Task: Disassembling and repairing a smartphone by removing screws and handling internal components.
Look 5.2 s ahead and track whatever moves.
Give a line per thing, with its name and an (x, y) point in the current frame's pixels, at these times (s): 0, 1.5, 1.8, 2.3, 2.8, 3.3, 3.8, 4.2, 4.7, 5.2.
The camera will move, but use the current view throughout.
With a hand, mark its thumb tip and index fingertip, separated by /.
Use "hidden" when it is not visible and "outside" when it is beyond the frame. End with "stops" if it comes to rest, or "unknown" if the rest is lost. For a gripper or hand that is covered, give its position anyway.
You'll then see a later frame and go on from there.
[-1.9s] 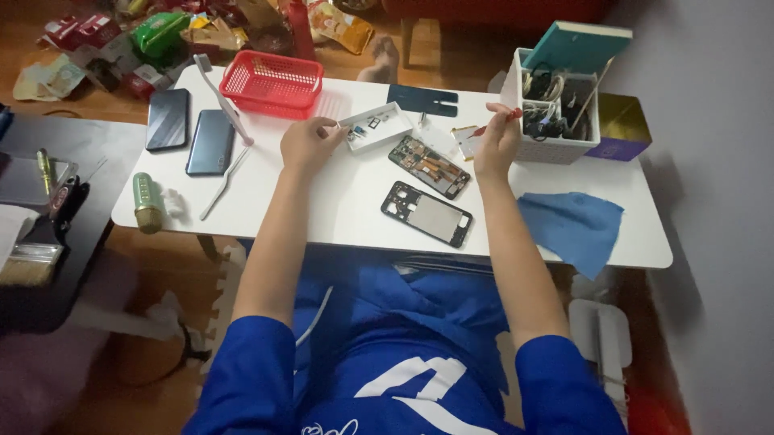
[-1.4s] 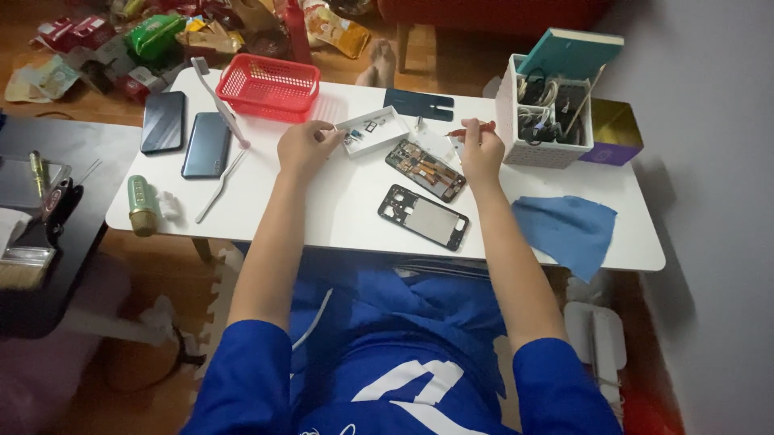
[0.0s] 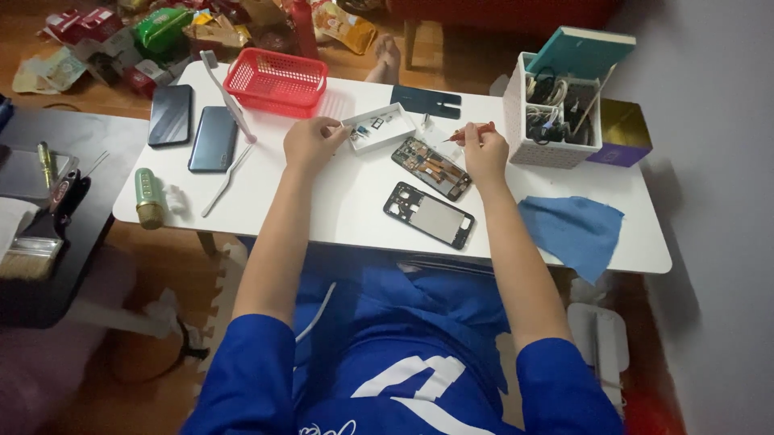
red precision screwdriver: (469, 133) (470, 133) (485, 131) (477, 134) (461, 127) (459, 127) (465, 127) (453, 131) (470, 127) (465, 127)
left hand: (346, 128)/(338, 123) (344, 127)/(337, 123) (347, 127)/(338, 123) (345, 128)/(336, 124) (347, 128)/(338, 126) (346, 128)/(337, 121) (341, 129)/(337, 123) (339, 127)/(338, 122) (375, 119)/(382, 114) (376, 115)/(382, 111)
right hand: (468, 126)/(458, 134) (467, 124)/(460, 134) (492, 117)/(482, 133) (480, 119)/(476, 132) (469, 118)/(460, 122) (472, 116)/(458, 120) (481, 117)/(465, 123) (452, 126)/(445, 123) (467, 119)/(459, 119) (462, 120)/(455, 120)

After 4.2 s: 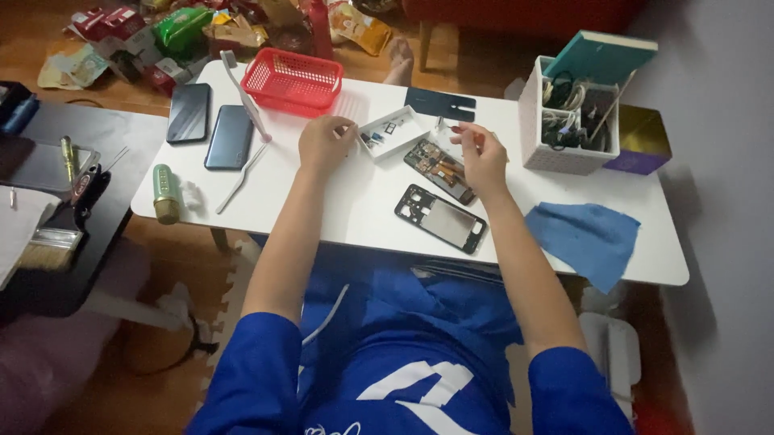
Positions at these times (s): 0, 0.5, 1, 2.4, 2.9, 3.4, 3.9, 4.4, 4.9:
red precision screwdriver: (468, 134) (485, 130) (480, 130) (482, 136) stops
tiny phone screw: hidden hidden hidden (416, 201) (389, 190) (406, 188) (414, 192) hidden hidden
left hand: (353, 127)/(352, 123) (389, 121)/(396, 116) (390, 117)/(397, 113) (412, 203)/(412, 205) (393, 196)/(386, 199) (402, 196)/(404, 186) (408, 194)/(410, 188) (403, 193)/(407, 188) (398, 192)/(403, 186)
right hand: (467, 130)/(460, 126) (482, 123)/(475, 122) (477, 124)/(470, 123) (483, 127)/(474, 128) (479, 129)/(471, 130) stops

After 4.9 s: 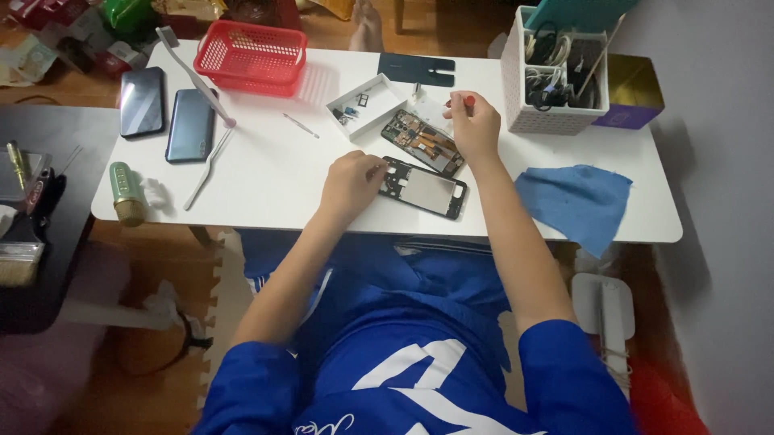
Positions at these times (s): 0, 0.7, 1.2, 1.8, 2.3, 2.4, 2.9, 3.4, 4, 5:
red precision screwdriver: (463, 103) (462, 102) (463, 103) (463, 102) (463, 97) (466, 95) (421, 131) (405, 146) stops
left hand: (379, 169)/(384, 162) (377, 170)/(377, 176) (380, 166)/(382, 162) (377, 164)/(379, 158) (373, 159)/(376, 159) (369, 160)/(372, 154) (376, 192)/(369, 177) stops
right hand: (457, 94)/(449, 99) (457, 95)/(449, 98) (457, 95)/(450, 99) (457, 94)/(449, 99) (472, 86)/(460, 86) (481, 84)/(463, 90) (423, 108)/(419, 128) (406, 126)/(401, 142) stops

